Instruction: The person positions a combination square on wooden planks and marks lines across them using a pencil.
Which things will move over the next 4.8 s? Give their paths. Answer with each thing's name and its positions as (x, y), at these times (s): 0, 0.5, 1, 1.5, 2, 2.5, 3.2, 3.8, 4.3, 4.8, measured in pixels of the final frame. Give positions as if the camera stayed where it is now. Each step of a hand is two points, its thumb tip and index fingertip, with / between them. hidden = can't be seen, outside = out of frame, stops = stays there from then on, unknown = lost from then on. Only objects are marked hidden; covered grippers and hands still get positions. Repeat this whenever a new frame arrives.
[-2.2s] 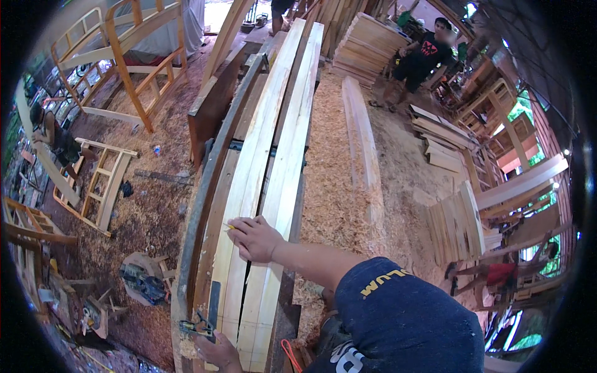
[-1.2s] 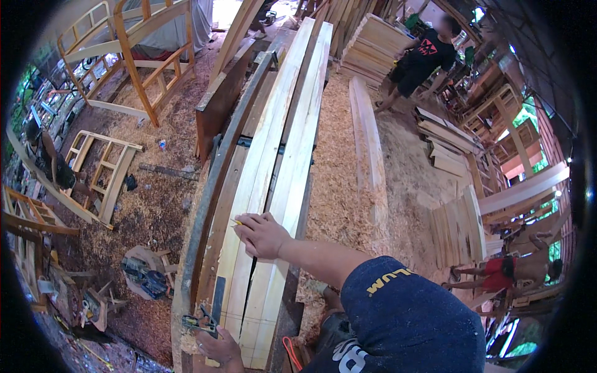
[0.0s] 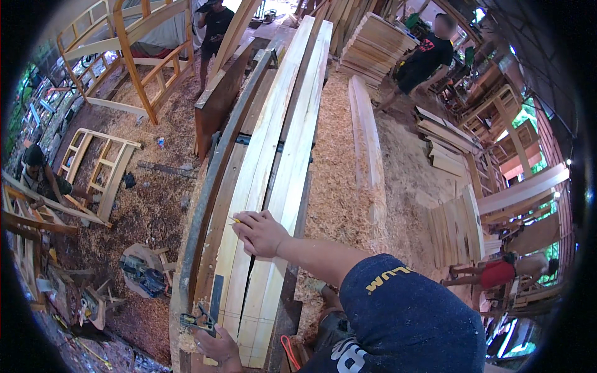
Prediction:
metal combination square: (210, 315) (213, 312) (201, 310) (194, 310) (202, 323) (201, 329) (202, 323) stops
yellow pencil: (235, 220) (240, 213) (237, 210) (250, 295) (244, 281) (244, 285) (249, 278) stops
left hand: (214, 325)/(201, 328) (220, 321)/(196, 321) (211, 321)/(201, 328) (206, 319)/(198, 327) (209, 334)/(199, 341) (210, 340)/(203, 345) (210, 334)/(201, 338) stops
right hand: (246, 237)/(237, 223) (250, 234)/(238, 220) (244, 227)/(234, 214) (259, 298)/(237, 282) (250, 288)/(229, 265) (247, 286)/(225, 262) (251, 285)/(239, 262) (251, 286)/(237, 265) (251, 287)/(237, 267) (250, 287)/(242, 274)

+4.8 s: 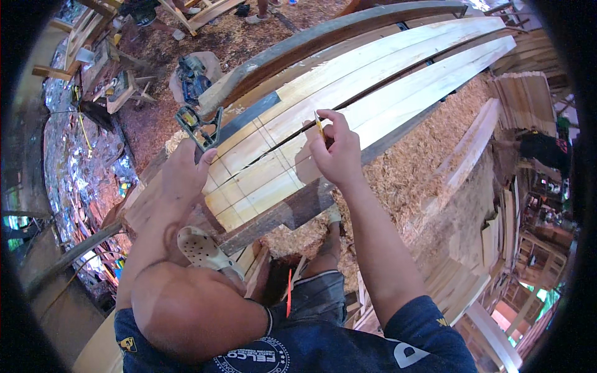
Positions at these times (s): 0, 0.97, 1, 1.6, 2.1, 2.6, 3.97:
yellow pencil: (320, 127) (283, 129) (283, 128) (283, 127) (281, 128) (270, 127) (291, 115)
right hand: (314, 130)/(320, 111) (277, 125)/(283, 123) (277, 125)/(284, 123) (278, 126)/(287, 123) (276, 127)/(283, 124) (271, 126)/(282, 130) (287, 116)/(295, 116)

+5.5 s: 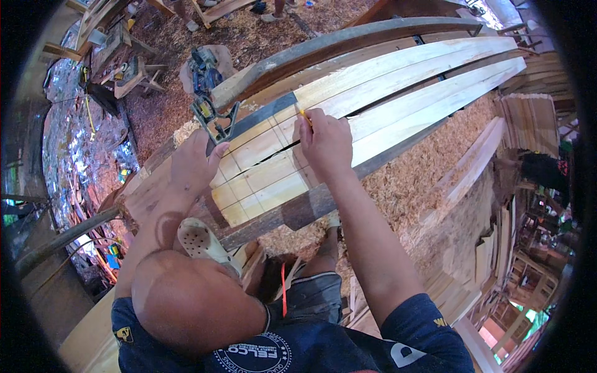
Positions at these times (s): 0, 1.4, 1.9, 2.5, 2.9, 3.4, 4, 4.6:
metal combination square: (233, 123) (231, 126) (229, 124) (221, 125) (219, 124) (223, 125) stops
yellow pencil: (305, 116) (300, 117) (295, 115) stops
left hand: (227, 142)/(206, 142) (226, 144)/(207, 145) (225, 142)/(209, 138) (214, 139)/(199, 136) (216, 140)/(200, 138) stops

